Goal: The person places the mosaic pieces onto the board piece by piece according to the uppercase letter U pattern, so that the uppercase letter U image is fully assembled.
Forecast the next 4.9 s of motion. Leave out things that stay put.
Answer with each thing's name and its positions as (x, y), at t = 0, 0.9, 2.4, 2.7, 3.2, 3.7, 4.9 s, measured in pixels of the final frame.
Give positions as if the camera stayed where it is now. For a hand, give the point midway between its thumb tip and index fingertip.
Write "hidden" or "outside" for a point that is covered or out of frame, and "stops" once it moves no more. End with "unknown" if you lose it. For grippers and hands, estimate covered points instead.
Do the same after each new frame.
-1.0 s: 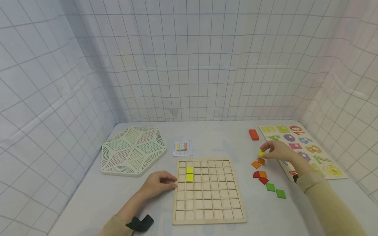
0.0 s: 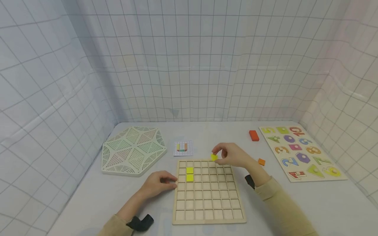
yellow square tile: (214, 157) (198, 172) (190, 183) stops
right hand: (209, 158) (191, 172) (184, 183) stops

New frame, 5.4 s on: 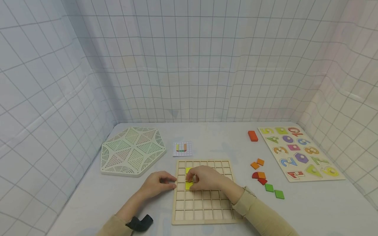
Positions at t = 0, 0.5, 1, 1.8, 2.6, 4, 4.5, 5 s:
right hand: (182, 185) (186, 176) (202, 170) (230, 167) (242, 168) (247, 172) stops

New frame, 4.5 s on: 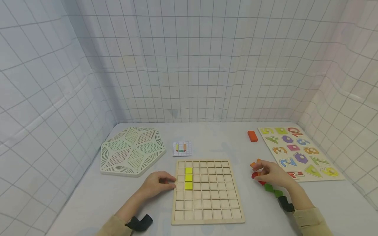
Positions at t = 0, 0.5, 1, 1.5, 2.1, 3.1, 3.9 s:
red quarter-circle tile: (255, 175) (255, 175) (255, 175) (254, 176) (254, 175) (249, 174) (223, 172)
right hand: (248, 174) (248, 175) (248, 175) (247, 176) (248, 176) (243, 174) (217, 172)

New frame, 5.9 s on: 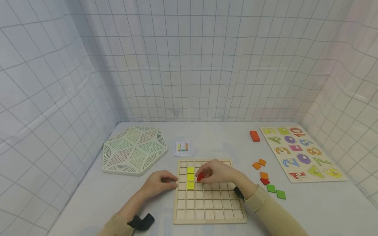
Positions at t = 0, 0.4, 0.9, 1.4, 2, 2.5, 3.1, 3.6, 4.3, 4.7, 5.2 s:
red quarter-circle tile: (200, 177) (198, 177) (195, 183) (192, 187) (192, 193) stops
right hand: (193, 179) (191, 179) (188, 184) (185, 188) (185, 193) stops

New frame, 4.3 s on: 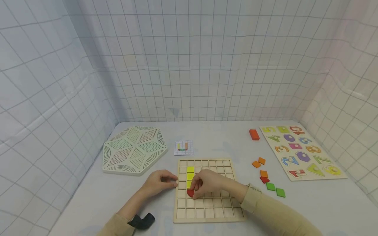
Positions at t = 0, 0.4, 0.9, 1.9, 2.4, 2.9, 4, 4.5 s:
right hand: (187, 194) (187, 193) (186, 194) (186, 193) (187, 193) (191, 182) (259, 179) (272, 184)

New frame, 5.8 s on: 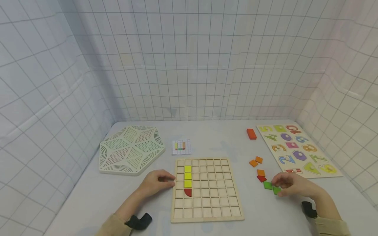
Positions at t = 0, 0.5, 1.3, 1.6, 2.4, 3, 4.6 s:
green square tile: (276, 190) (277, 191) (277, 190) (277, 191) (277, 188) (250, 169) (198, 185)
right hand: (270, 188) (270, 189) (269, 189) (270, 189) (269, 188) (243, 170) (191, 186)

